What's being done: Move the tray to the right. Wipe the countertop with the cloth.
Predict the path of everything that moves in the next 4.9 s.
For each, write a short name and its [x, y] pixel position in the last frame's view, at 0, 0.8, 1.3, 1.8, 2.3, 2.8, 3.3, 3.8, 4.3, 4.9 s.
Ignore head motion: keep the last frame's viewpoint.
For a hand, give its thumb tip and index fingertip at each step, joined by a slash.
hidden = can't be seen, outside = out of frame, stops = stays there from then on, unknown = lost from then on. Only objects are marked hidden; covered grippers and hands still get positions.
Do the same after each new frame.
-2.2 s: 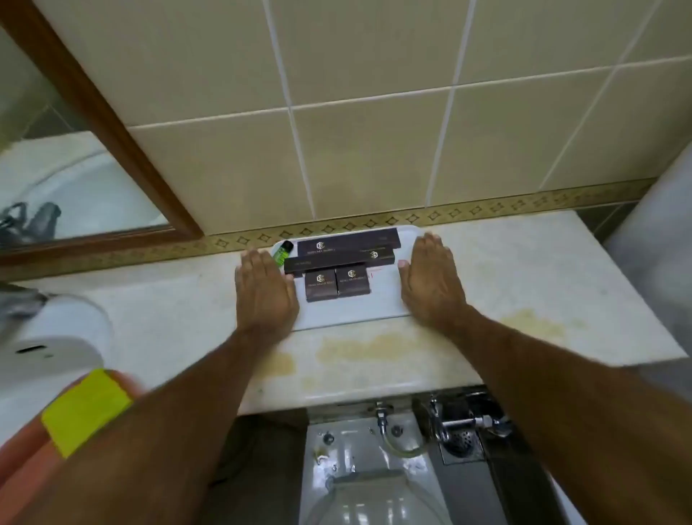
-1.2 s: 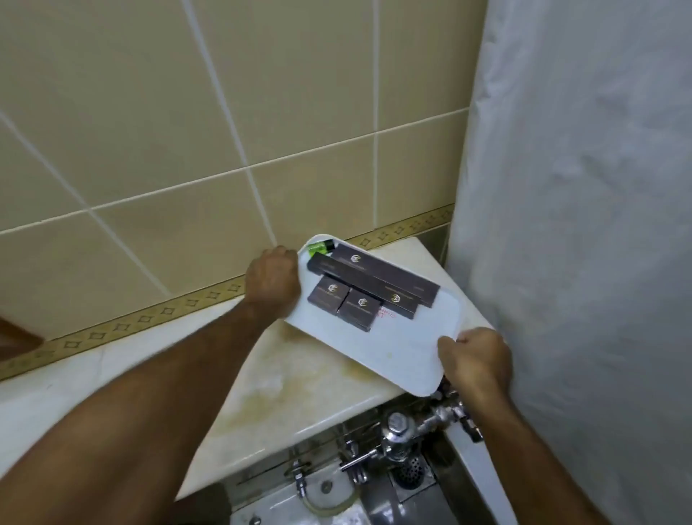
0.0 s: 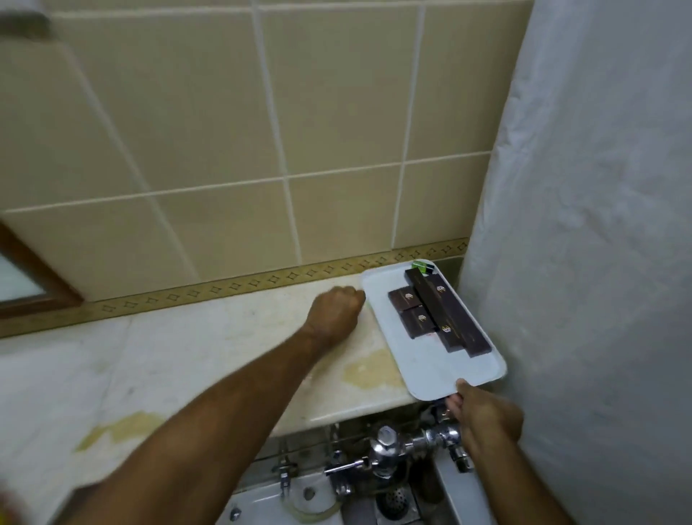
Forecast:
yellow cloth: hidden outside outside [51, 463] [143, 422] [274, 346] [347, 334] [346, 372] [156, 410] [41, 482]
left hand: [347, 303]/[353, 298] outside outside outside [74, 384]/[60, 366] [139, 394]/[124, 361] [141, 392]/[131, 363] [142, 389]/[133, 365] outside outside
right hand: [453, 384]/[455, 396] outside outside [53, 449]/[71, 421] [116, 416]/[140, 381] [248, 340]/[275, 314] [338, 328]/[340, 304] [332, 354]/[353, 334] [136, 396]/[169, 364] [12, 482]/[23, 446]

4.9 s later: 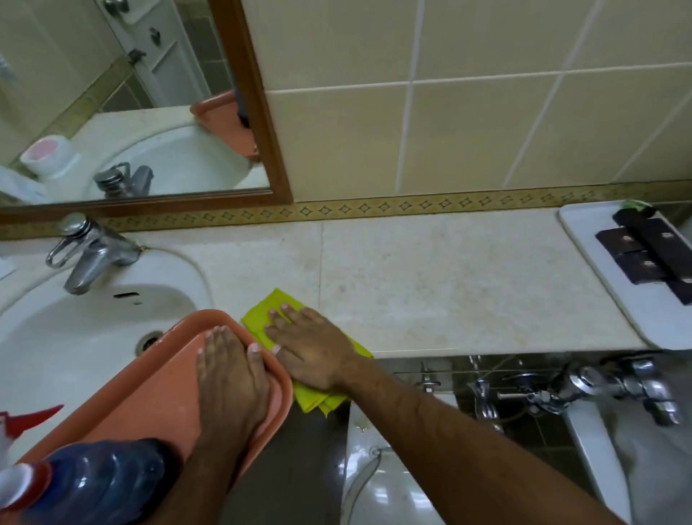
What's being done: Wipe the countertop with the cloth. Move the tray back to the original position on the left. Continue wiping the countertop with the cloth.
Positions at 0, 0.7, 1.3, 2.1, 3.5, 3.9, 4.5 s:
white tray with toiletries: [644, 268] [654, 273] [622, 281] [448, 257] [437, 250] stops
yellow cloth: [303, 351] [343, 342] [343, 342] [343, 342] [506, 326] [592, 292] [580, 261]
left hand: [252, 350]/[223, 339] [490, 254]/[448, 237] [564, 214]/[557, 213] [379, 290]/[373, 298] [521, 267]/[501, 254] [582, 239]/[567, 223] [521, 260]/[501, 235]
right hand: [274, 346]/[268, 320] [685, 313]/[678, 334] [676, 339]/[676, 345] [536, 251]/[539, 254] [502, 328]/[486, 328] [619, 301]/[615, 284] [535, 248]/[526, 228]

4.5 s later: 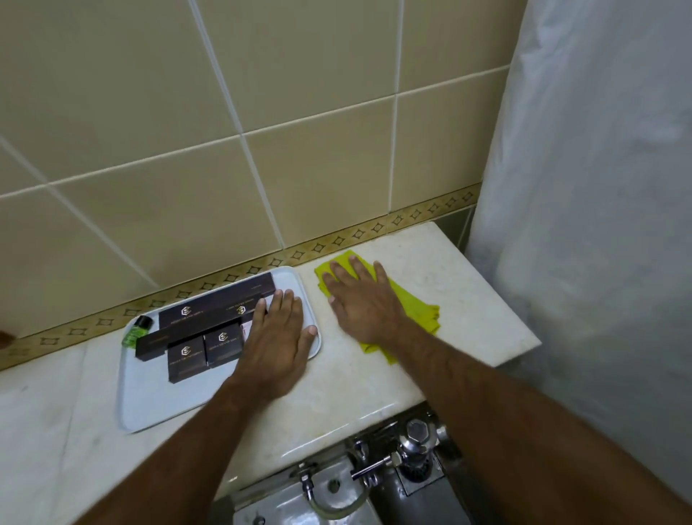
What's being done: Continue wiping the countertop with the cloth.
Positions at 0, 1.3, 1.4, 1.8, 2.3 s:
yellow cloth: [375, 305] [209, 492] outside [3, 517] outside
left hand: [310, 326]/[299, 296] outside outside outside outside
right hand: [335, 301]/[328, 277] [157, 489]/[208, 432] outside/[137, 454] outside [17, 514]/[78, 484]

